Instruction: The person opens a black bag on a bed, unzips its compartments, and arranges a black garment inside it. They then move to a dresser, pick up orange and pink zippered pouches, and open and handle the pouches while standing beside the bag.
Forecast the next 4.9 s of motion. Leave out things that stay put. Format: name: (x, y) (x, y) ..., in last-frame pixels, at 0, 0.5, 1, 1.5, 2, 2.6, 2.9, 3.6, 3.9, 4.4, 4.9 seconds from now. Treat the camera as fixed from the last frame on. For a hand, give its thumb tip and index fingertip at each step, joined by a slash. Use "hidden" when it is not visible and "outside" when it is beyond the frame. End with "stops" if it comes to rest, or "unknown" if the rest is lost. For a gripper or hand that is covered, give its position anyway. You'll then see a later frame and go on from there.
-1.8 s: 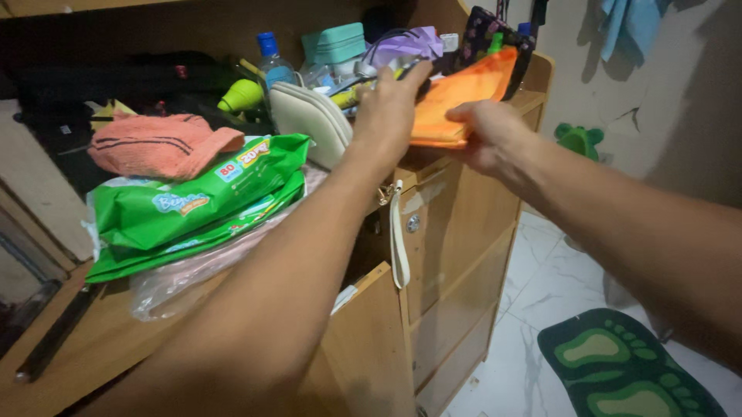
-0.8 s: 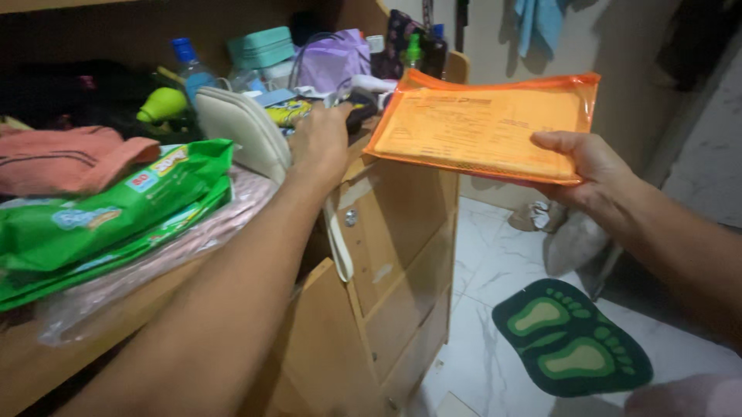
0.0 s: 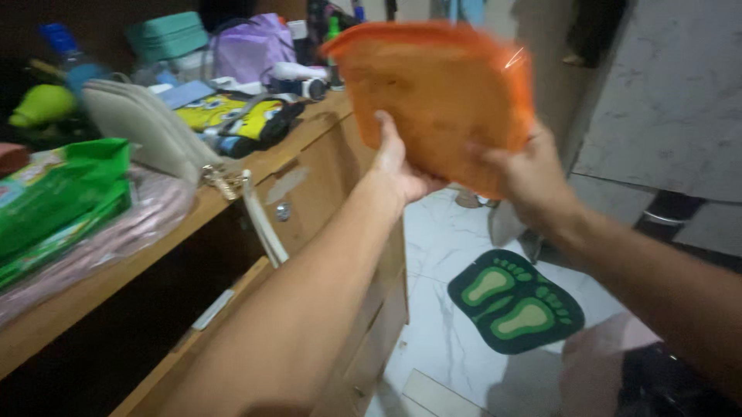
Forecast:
orange zippered pouch: (435, 104) (416, 160) (439, 164) (451, 166) (437, 154) (462, 214) (476, 225) (524, 220) (495, 236) (480, 225) (449, 220)
pink translucent snap pouch: hidden (437, 149) (485, 136) (488, 117) (451, 132) (492, 152) (514, 158) (533, 144) (521, 171) (574, 178) (585, 181)
left hand: (375, 108)/(447, 120) (397, 131)/(452, 153) (398, 145)/(435, 164) (430, 138)/(425, 140) (439, 113)/(447, 124) (451, 115)/(427, 89) (467, 120)/(458, 82) (444, 84)/(505, 106) (476, 156)/(484, 139) (478, 137)/(498, 143) (463, 147)/(450, 162)
right hand: (469, 143)/(472, 113) (472, 148)/(453, 133) (512, 151)/(480, 114) (484, 167)/(472, 144) (444, 200)/(454, 172) (555, 137)/(547, 140) (547, 146)/(533, 144) (576, 184)/(578, 160) (567, 246)/(535, 171) (596, 162)/(594, 148) (586, 161)/(605, 138)

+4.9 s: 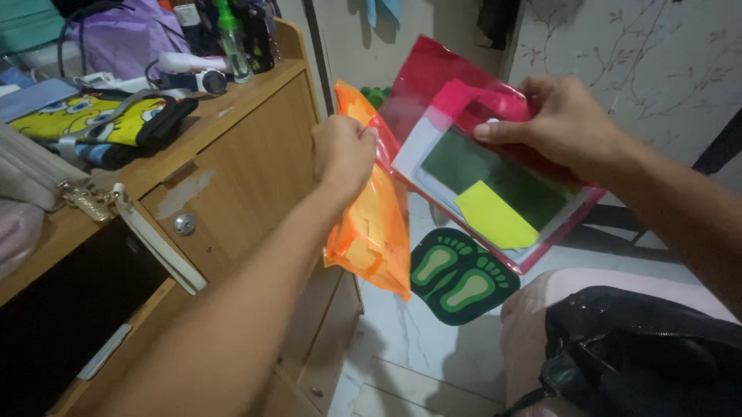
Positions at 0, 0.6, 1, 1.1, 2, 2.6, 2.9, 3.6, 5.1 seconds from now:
orange zippered pouch: (371, 208) (429, 240) (437, 239) (429, 238) (432, 257) (434, 252) (422, 253) (365, 170) (456, 104)
pink translucent snap pouch: (487, 156) (470, 146) (467, 153) (468, 152) (454, 141) (444, 141) (449, 148) (475, 159) (492, 175)
left hand: (375, 132)/(365, 148) (429, 119)/(437, 124) (437, 122)/(446, 123) (432, 126)/(443, 124) (366, 142)/(389, 131) (357, 141)/(390, 146) (354, 153)/(382, 148) (383, 147)/(349, 125) (449, 118)/(443, 112)
right hand: (483, 137)/(501, 113) (490, 120)/(535, 93) (499, 129)/(511, 131) (511, 121)/(517, 127) (451, 153)/(459, 124) (401, 199)/(400, 161) (429, 173)/(431, 145) (465, 184)/(448, 158) (492, 243)/(495, 230)

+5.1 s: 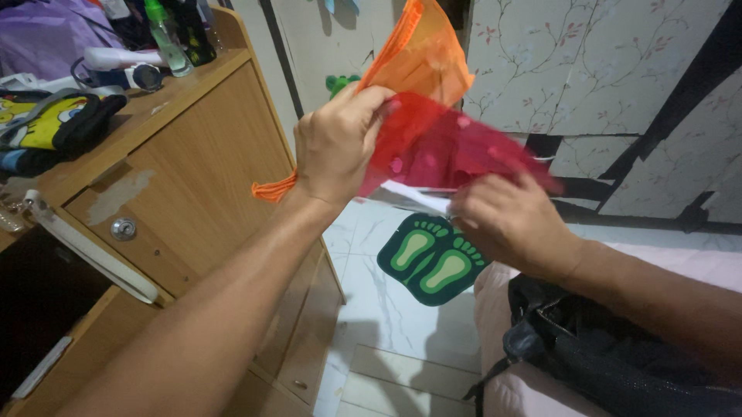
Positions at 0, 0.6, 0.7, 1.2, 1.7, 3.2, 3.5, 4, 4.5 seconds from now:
orange zippered pouch: (400, 87) (391, 83) (391, 82) (352, 158) (368, 216) (375, 220) (371, 208) (381, 172) (418, 164)
pink translucent snap pouch: (446, 156) (454, 153) (454, 155) (474, 142) (451, 155) (461, 172) (463, 160) (530, 193) (520, 186)
left hand: (395, 102)/(388, 96) (392, 98)/(390, 96) (389, 102)/(387, 101) (374, 90)/(370, 98) (375, 123)/(383, 125) (395, 121)/(406, 118) (398, 107)/(405, 114) (372, 157)/(400, 134) (399, 151)/(409, 133)
right hand: (455, 224)/(457, 211) (500, 149)/(606, 60) (510, 152)/(580, 83) (544, 107)/(553, 86) (574, 129)/(551, 87) (473, 164)/(469, 153) (491, 141)/(482, 136) (505, 108)/(511, 115) (508, 106)/(504, 99)

